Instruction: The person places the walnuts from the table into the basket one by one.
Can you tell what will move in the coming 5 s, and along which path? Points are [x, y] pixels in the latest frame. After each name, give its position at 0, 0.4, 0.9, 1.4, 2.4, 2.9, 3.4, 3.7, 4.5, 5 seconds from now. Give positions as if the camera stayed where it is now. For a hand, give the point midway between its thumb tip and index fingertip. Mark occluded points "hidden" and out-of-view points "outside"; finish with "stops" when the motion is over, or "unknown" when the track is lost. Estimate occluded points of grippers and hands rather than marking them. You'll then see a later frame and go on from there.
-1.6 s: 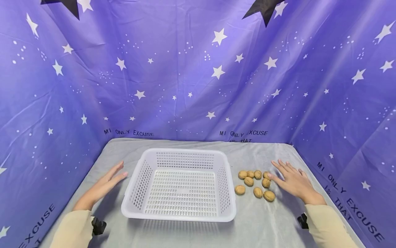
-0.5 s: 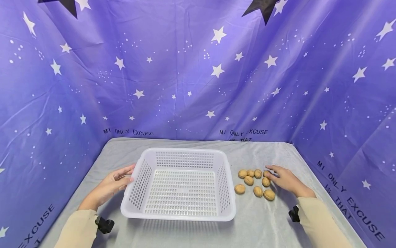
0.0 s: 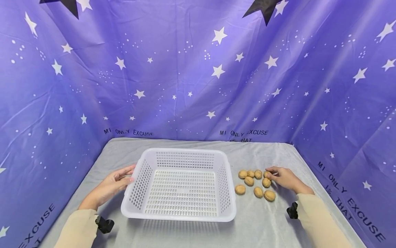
tan walnut: [267, 174] [267, 171] [255, 157] [228, 149] [168, 166] [163, 173] stops
right hand: [270, 174] [269, 170] [256, 155] [228, 148] [167, 167] [161, 172] [161, 172] [166, 168] [202, 153] [235, 154]

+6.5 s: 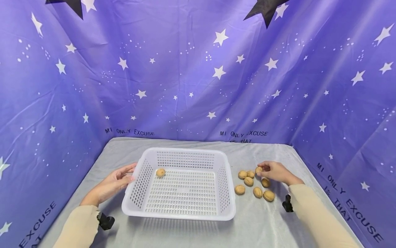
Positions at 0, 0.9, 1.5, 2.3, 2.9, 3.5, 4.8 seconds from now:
tan walnut: [259, 171] [239, 151] [201, 152] [173, 170] [171, 173] stops
right hand: [261, 171] [240, 152] [202, 154] [173, 172] [171, 174] [176, 165] [240, 157]

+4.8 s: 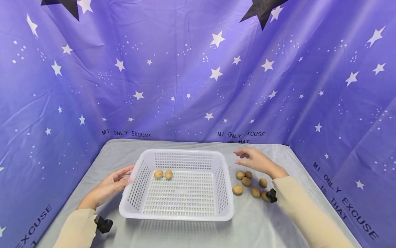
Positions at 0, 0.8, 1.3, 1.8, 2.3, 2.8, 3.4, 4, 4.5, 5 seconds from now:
tan walnut: [263, 183] [263, 183] [262, 181] [259, 170] [248, 159] [220, 153] [191, 161] [179, 173] stops
right hand: [238, 158] [264, 180] [264, 182] [260, 169] [249, 158] [221, 154] [191, 162] [178, 174] [177, 175] [178, 169]

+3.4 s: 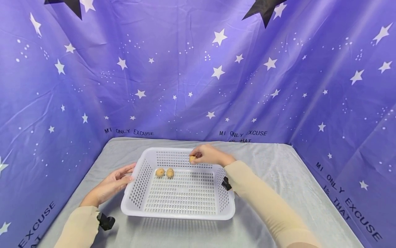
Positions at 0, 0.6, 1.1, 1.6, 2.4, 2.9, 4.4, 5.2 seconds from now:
tan walnut: [192, 160] [180, 172] stops
tan walnut: [242, 174] [242, 174] [242, 174] [242, 174] [242, 174] [242, 174] [242, 174] [241, 157]
right hand: [192, 161] [179, 173] [178, 174] [179, 167] [198, 153] [225, 150] [245, 173] [244, 157]

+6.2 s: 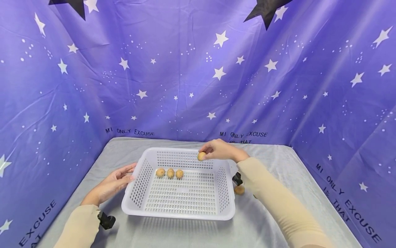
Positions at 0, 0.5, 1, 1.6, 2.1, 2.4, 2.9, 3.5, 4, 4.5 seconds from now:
tan walnut: [202, 156] [191, 167] [189, 174] stops
right hand: [203, 157] [192, 168] [190, 176] [189, 172] [192, 164] [201, 159] [226, 157] [249, 167] [252, 175] [252, 171]

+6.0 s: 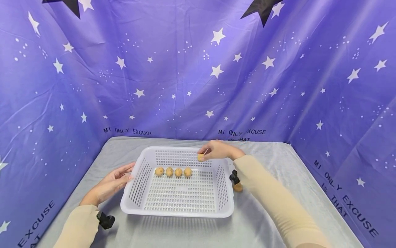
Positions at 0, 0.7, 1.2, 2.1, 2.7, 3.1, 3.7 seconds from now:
tan walnut: [201, 157] [197, 171] stops
right hand: [201, 158] [197, 172] [197, 174] [209, 159] [242, 165] [248, 178] [248, 177]

